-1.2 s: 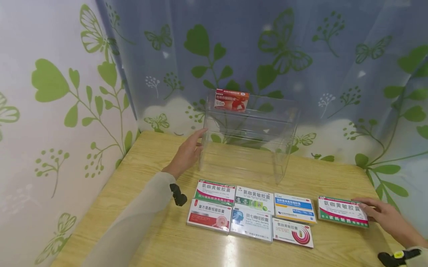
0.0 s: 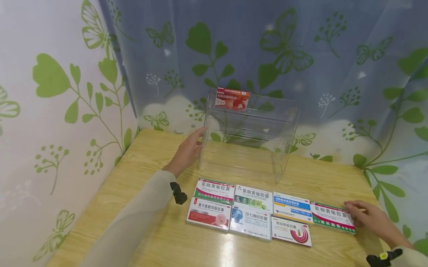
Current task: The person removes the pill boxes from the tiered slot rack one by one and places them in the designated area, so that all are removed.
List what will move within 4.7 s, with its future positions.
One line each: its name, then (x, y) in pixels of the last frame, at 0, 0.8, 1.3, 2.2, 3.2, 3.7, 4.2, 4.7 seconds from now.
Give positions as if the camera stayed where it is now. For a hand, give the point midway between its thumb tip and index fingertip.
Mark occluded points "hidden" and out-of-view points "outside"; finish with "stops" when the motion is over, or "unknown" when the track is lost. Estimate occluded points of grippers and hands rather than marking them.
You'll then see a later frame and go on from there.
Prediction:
red pill box: (233, 99) (233, 99) (233, 99) (232, 99) (249, 85) (298, 106) (333, 162) (344, 224)
right hand: (338, 198) (318, 130) (279, 102) (243, 98) (262, 86) (311, 107) (346, 156) (351, 209)

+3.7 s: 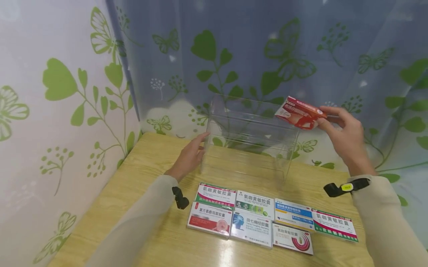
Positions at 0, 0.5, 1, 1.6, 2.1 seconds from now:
red pill box: (300, 113) (335, 170) (345, 234) (337, 253) (337, 253)
right hand: (313, 115) (347, 165) (353, 219) (341, 234) (344, 230)

